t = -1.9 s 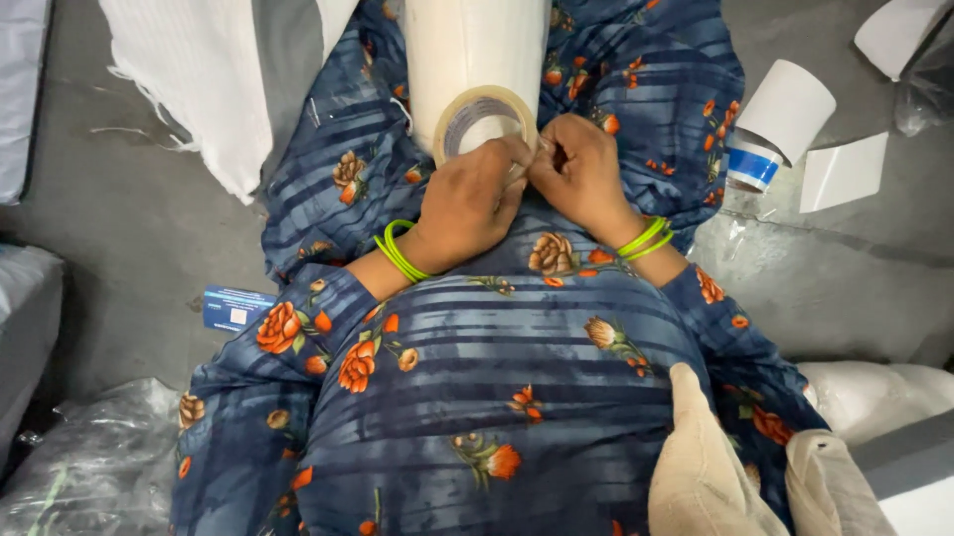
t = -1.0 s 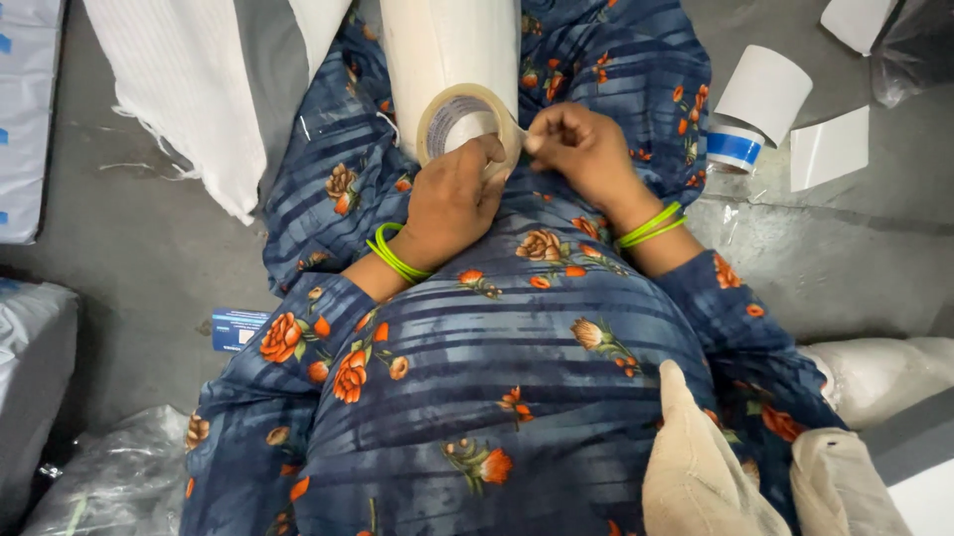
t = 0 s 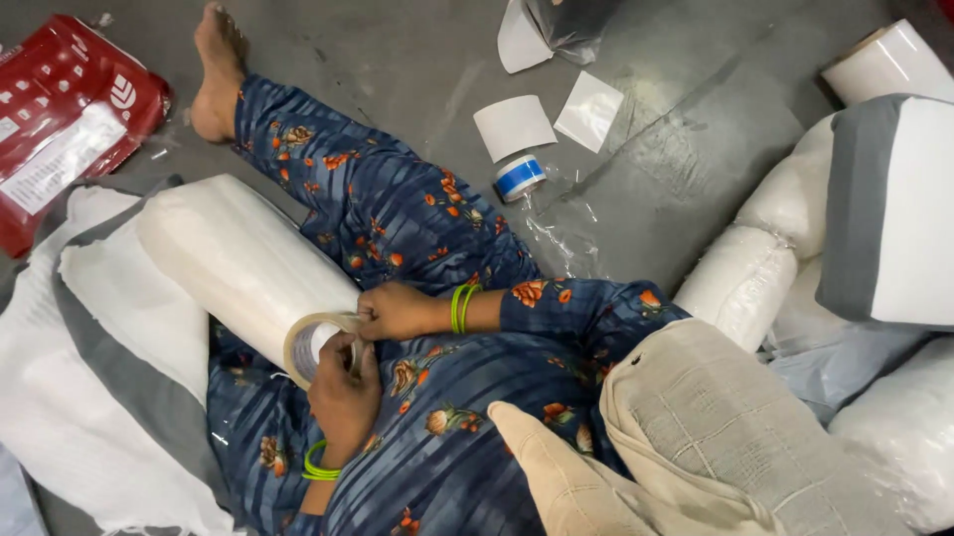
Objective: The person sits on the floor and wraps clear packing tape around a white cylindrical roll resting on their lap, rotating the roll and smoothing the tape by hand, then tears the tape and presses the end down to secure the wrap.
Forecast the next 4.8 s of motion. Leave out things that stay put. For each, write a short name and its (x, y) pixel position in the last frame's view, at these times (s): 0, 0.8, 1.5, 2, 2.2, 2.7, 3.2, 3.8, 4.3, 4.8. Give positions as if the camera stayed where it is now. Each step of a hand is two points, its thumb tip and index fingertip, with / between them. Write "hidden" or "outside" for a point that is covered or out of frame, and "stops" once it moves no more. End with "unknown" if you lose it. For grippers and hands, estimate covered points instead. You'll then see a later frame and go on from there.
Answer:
clear packing tape roll: (326, 348) (318, 348) (312, 358) (313, 357) (312, 357) (313, 353) (293, 349) (375, 340) (401, 354) (394, 358)
left hand: (370, 347)/(346, 335) (360, 345)/(332, 341) (358, 353)/(330, 356) (354, 357)/(333, 363) (354, 357)/(335, 369) (348, 358)/(336, 367) (316, 379)/(289, 386) (337, 363)/(336, 353) (363, 363)/(357, 354) (355, 365)/(347, 363)
right hand: (363, 334)/(371, 322) (355, 327)/(355, 319) (346, 331)/(346, 329) (346, 342)/(355, 329) (346, 341)/(356, 329) (353, 317)/(359, 307) (338, 371)/(318, 343) (380, 348)/(349, 332) (395, 359)/(375, 347) (378, 368)/(362, 355)

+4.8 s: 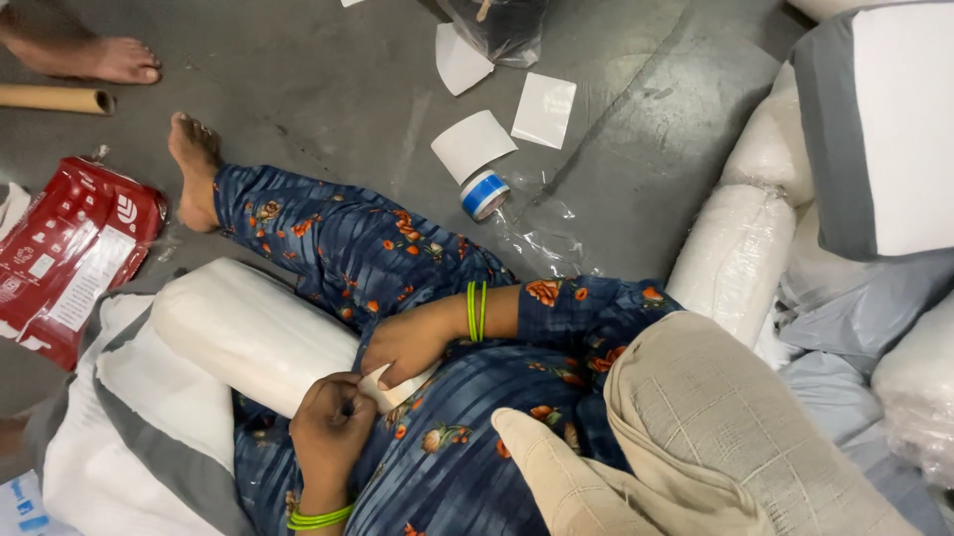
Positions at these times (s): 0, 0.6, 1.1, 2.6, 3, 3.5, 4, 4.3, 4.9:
clear packing tape roll: (400, 380) (390, 380) (384, 373) (388, 377) (374, 362) (372, 372) (376, 375) (354, 366) (361, 357)
left hand: (362, 394)/(353, 393) (353, 400)/(339, 393) (345, 399)/(337, 390) (350, 390)/(344, 385) (340, 386)/(331, 384) (346, 405)/(338, 392) (345, 403)/(334, 390) (320, 403)/(312, 384) (324, 385)/(318, 373)
right hand: (386, 391)/(372, 382) (379, 390)/(366, 382) (372, 382)/(363, 379) (369, 386)/(358, 378) (360, 374)/(352, 367) (372, 364)/(363, 369) (367, 366)/(360, 370) (360, 362)/(346, 361) (341, 368)/(347, 356)

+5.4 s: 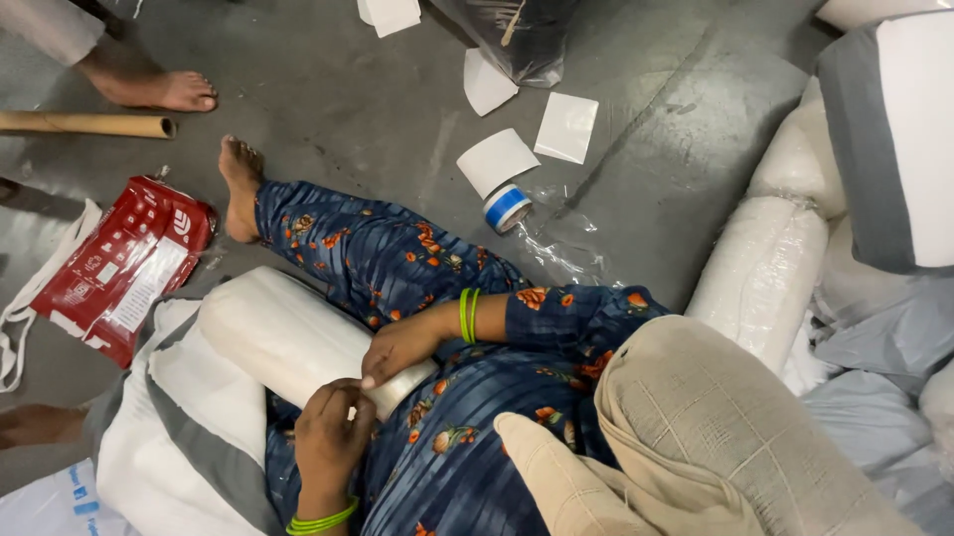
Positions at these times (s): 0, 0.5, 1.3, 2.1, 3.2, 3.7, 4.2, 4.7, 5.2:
clear packing tape roll: (400, 384) (392, 391) (389, 397) (390, 404) (396, 407) (392, 407) (388, 413) (382, 395) (378, 408)
left hand: (364, 396)/(359, 395) (360, 407)/(352, 410) (357, 417)/(352, 402) (364, 419)/(356, 402) (365, 417)/(360, 406) (364, 418)/(358, 406) (362, 415)/(352, 409) (358, 401)/(351, 401) (357, 401)/(351, 399)
right hand: (376, 391)/(376, 389) (380, 395)/(370, 386) (371, 394)/(369, 387) (370, 406)/(365, 394) (373, 404)/(377, 399) (367, 404)/(371, 400) (364, 410)/(375, 403) (367, 398)/(358, 383) (372, 398)/(372, 392)

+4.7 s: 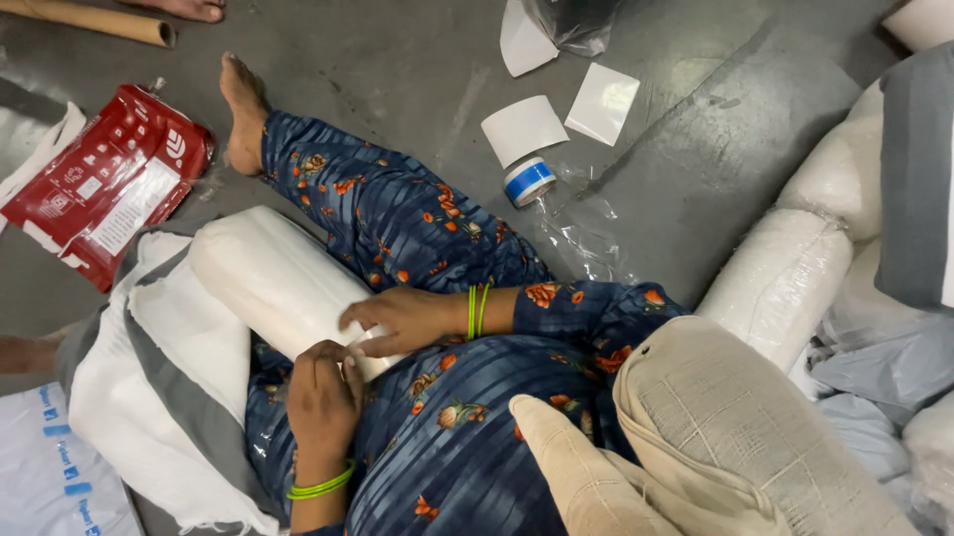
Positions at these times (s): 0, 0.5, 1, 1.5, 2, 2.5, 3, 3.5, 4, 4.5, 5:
left hand: (350, 355)/(342, 355) (348, 355)/(342, 353) (386, 365)/(349, 331) (365, 364)/(357, 316) (371, 371)/(345, 321) (365, 371)/(350, 322) (367, 370)/(366, 334) (373, 353)/(355, 314) (387, 367)/(324, 318) (370, 370)/(360, 331) (371, 374)/(359, 337)
right hand: (359, 353)/(350, 336) (364, 353)/(364, 347) (375, 336)/(368, 327) (390, 343)/(381, 338) (387, 337)/(382, 337) (403, 345)/(397, 336) (406, 338)/(400, 329) (386, 338)/(373, 327) (380, 336)/(381, 330) (393, 322)/(392, 318) (384, 326)/(370, 317)

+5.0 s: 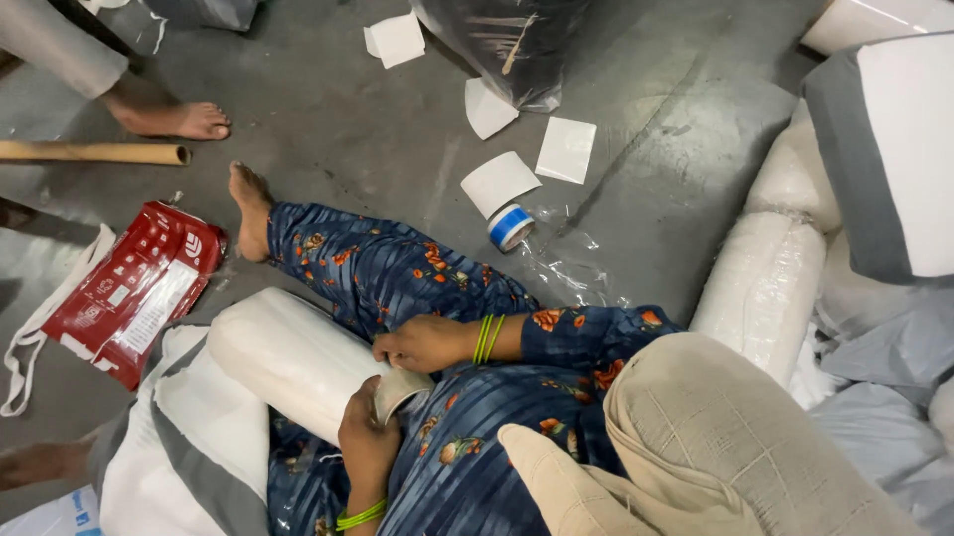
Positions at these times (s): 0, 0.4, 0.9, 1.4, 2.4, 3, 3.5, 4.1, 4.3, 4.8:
left hand: (389, 414)/(375, 379) (386, 422)/(374, 383) (407, 410)/(390, 383) (382, 398)/(384, 390) (388, 396)/(380, 398) (364, 397)/(350, 379) (364, 405)/(357, 357) (378, 406)/(367, 372) (378, 409)/(374, 382) (377, 408)/(365, 370)
right hand: (397, 366)/(384, 358) (405, 374)/(394, 366) (403, 378)/(396, 363) (397, 381)/(395, 369) (397, 391)/(376, 377) (391, 380)/(392, 377) (391, 361)/(387, 353) (408, 368)/(402, 360) stops

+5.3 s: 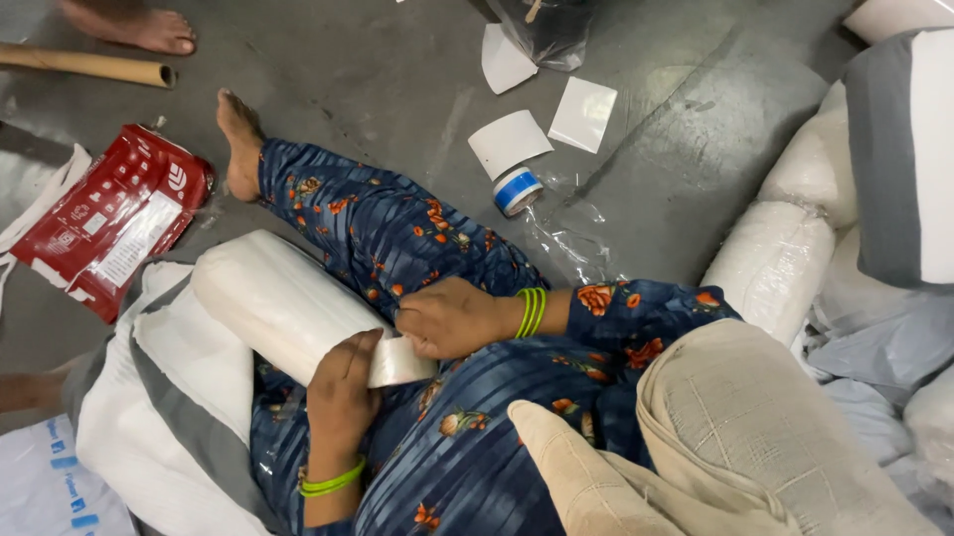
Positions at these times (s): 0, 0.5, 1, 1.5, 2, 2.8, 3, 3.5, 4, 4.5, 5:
clear packing tape roll: (401, 360) (381, 341) (363, 343) (357, 323) (379, 323) (349, 327) (340, 326) (345, 320) (350, 326) (337, 358) (349, 362)
left hand: (365, 371)/(372, 329) (354, 360)/(317, 327) (379, 346)/(369, 337) (382, 334)/(360, 319) (386, 341)/(376, 320) (379, 348)/(352, 337) (382, 349)/(347, 338) (384, 349)/(364, 345) (386, 353)/(345, 336) (377, 358)/(352, 329) (392, 365)/(372, 343)
right hand: (415, 346)/(415, 333) (406, 302)/(405, 310) (391, 349)/(391, 345) (391, 328)/(388, 337) (398, 329)/(405, 337) (420, 328)/(385, 338) (418, 317)/(378, 334) (417, 312)/(400, 322) (406, 341)/(395, 339) (403, 366)/(383, 356) (417, 355)/(396, 350)

